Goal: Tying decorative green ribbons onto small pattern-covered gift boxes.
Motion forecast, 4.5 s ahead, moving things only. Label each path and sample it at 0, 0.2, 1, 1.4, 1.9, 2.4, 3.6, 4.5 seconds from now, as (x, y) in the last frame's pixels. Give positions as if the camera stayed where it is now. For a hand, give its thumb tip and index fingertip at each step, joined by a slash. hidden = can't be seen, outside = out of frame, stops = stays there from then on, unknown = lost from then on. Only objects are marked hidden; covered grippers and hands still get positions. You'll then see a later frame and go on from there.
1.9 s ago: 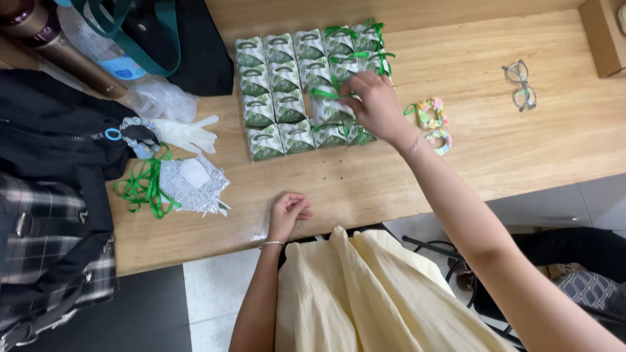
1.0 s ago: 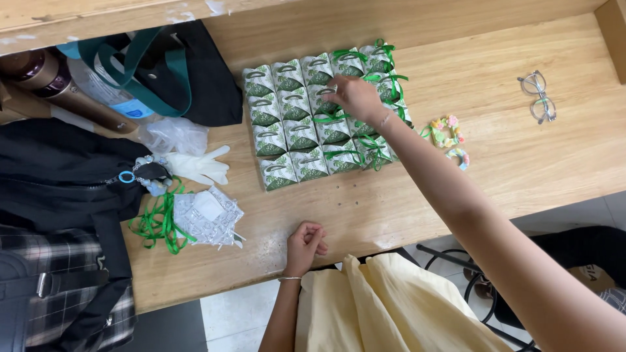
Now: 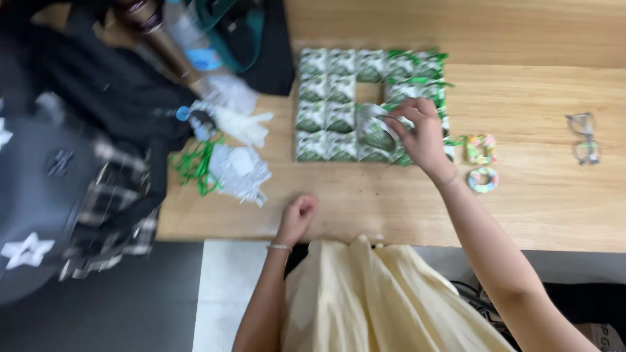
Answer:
green and white patterned gift box: (377, 127) (361, 178) (357, 206) (357, 206) (357, 206) (357, 206) (374, 196) (363, 189)
green satin ribbon: hidden hidden hidden (207, 173) (261, 174) (349, 227) (412, 208) (411, 192)
left hand: (314, 208)/(314, 204) (254, 203)/(251, 196) (201, 182)/(195, 189) (212, 175)/(216, 178) (259, 170)/(257, 172) (345, 203)/(345, 204) (381, 212)/(376, 200) (366, 202)/(366, 197)
right hand: (387, 122)/(392, 115) (371, 169)/(373, 164) (383, 203)/(382, 198) (377, 199)/(375, 195) (369, 203)/(366, 201) (348, 210)/(341, 195) (467, 171)/(465, 170) (371, 194)/(370, 193)

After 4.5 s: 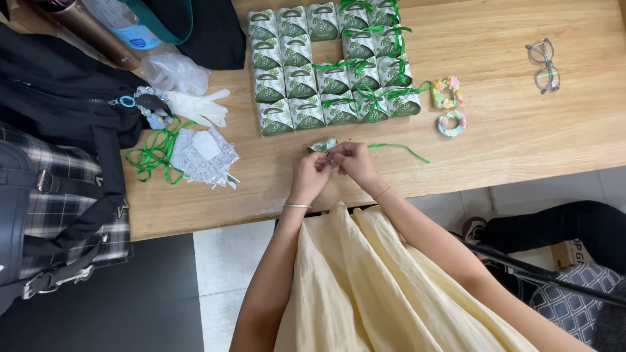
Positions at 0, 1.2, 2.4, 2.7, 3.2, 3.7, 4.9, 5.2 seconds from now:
green and white patterned gift box: (326, 152) (327, 156) (331, 151) (334, 149) (332, 157) (331, 163) stops
green satin ribbon: (372, 147) (331, 153) (341, 133) (338, 127) (335, 124) (334, 136) (329, 142) (330, 144)
left hand: (329, 163)/(328, 158) (308, 148)/(308, 148) (321, 120)/(314, 107) (325, 111)/(321, 103) (330, 106)/(328, 100) (334, 111)/(332, 105) (338, 139)/(327, 139) (333, 140)/(327, 137)
right hand: (334, 155)/(332, 154) (347, 160)/(341, 156) (357, 122)/(346, 119) (351, 111)/(344, 116) (348, 117)/(340, 120) (333, 146)/(335, 139) (340, 132)/(338, 125) (339, 148)/(329, 131)

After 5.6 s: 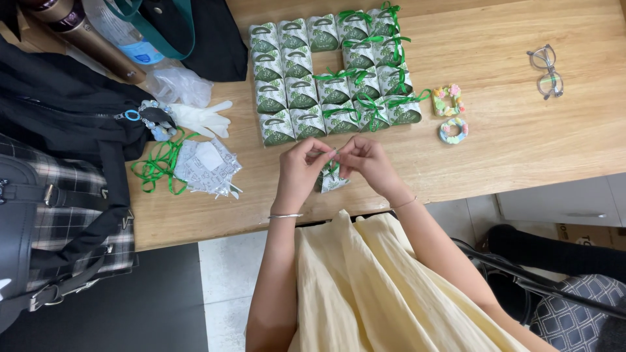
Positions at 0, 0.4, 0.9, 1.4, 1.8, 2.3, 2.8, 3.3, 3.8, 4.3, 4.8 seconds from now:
green and white patterned gift box: (333, 177) (331, 177) (332, 170) (326, 169) (322, 167) (322, 166) (320, 166) (322, 170) (323, 176) (326, 176) (327, 179)
left hand: (332, 153)/(327, 152) (329, 153)/(325, 150) (326, 180)/(323, 171) (326, 192)/(331, 187) (284, 174)/(282, 170) (279, 196)/(276, 189) (282, 196)/(271, 179) (323, 174)/(310, 159) (316, 183)/(303, 186) (310, 173)/(314, 182) (315, 174)/(317, 172)
right hand: (340, 157)/(339, 156) (341, 166)/(333, 156) (353, 135)/(350, 139) (332, 141)/(338, 149) (367, 128)/(366, 138) (375, 107)/(374, 119) (372, 117)/(378, 120) (328, 171)/(325, 156) (347, 171)/(347, 173) (341, 160)/(331, 161) (345, 158)/(337, 160)

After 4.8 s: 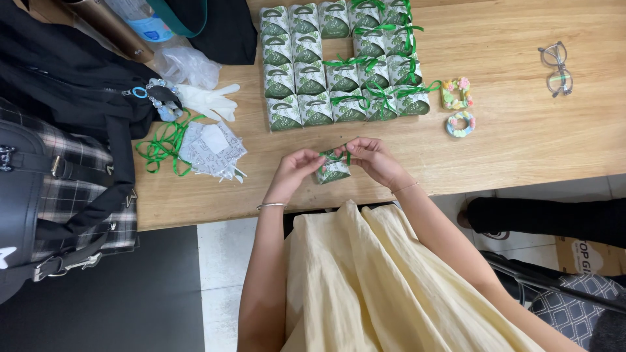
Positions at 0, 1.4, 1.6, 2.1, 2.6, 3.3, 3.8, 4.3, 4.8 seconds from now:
green satin ribbon: (334, 157) (335, 154) (334, 156) (334, 160) (333, 172) (332, 167) (336, 166) stops
left hand: (321, 161)/(322, 159) (336, 158)/(326, 143) (336, 162)/(327, 147) (338, 168)/(336, 143) (338, 164)/(335, 154) (333, 163)/(329, 161) stops
right hand: (351, 146)/(344, 148) (341, 154)/(336, 150) (342, 160)/(338, 157) (339, 160)/(336, 159) (339, 157)/(335, 155) (339, 157)/(335, 156) (338, 162)/(335, 159) (336, 153)/(334, 152) (336, 155)/(335, 152)

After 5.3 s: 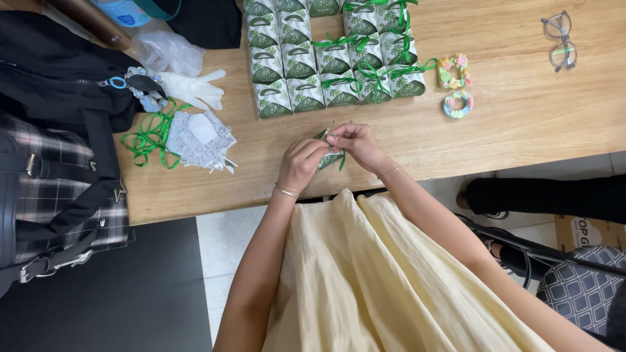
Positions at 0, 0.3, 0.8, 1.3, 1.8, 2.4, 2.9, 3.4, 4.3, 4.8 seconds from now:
green and white patterned gift box: (330, 153) (332, 150) (328, 151) (326, 155) (323, 157) (323, 151) (323, 150) (323, 154) (323, 141) (323, 141)
green satin ribbon: (333, 149) (333, 149) (326, 146) (326, 148) (326, 146) (322, 142) (322, 143) (319, 133) (323, 136) (324, 136)
left hand: (323, 152)/(325, 150) (327, 154)/(328, 150) (323, 145)/(321, 134) (323, 143)/(324, 133) (322, 141)/(323, 135) (314, 143)/(310, 138) (314, 143)/(309, 141) (318, 142)/(310, 129) (270, 154)/(274, 148) (310, 152)/(298, 126)
right hand: (332, 138)/(329, 136) (332, 139)/(330, 135) (330, 145)/(326, 140) (334, 146)/(327, 142) (335, 147)/(334, 146) (328, 138)/(326, 135) (328, 132)/(328, 133) (330, 127)/(329, 127) (378, 120)/(376, 115) (349, 144)/(351, 123)

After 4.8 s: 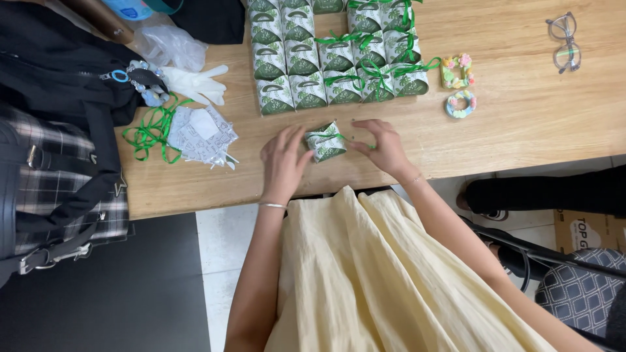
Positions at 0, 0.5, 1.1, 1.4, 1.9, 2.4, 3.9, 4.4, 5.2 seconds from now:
green and white patterned gift box: (326, 142) (326, 149) (327, 151) (327, 148) (326, 146) (330, 150) (322, 155) (325, 157) (326, 159)
green satin ribbon: (328, 137) (323, 140) (322, 142) (327, 143) (327, 142) (329, 139) (321, 148) (324, 146) (326, 151)
left hand: (312, 152)/(302, 126) (321, 143)/(320, 132) (325, 146)/(321, 137) (322, 151)/(308, 146) (308, 153)/(300, 154) (312, 139)/(316, 137) (320, 143)/(318, 140) stops
right hand: (351, 145)/(354, 124) (327, 143)/(330, 140) (328, 145)/(328, 140) (338, 143)/(341, 140) (347, 138)/(358, 146) (348, 130)/(345, 134) (330, 141)/(325, 137) stops

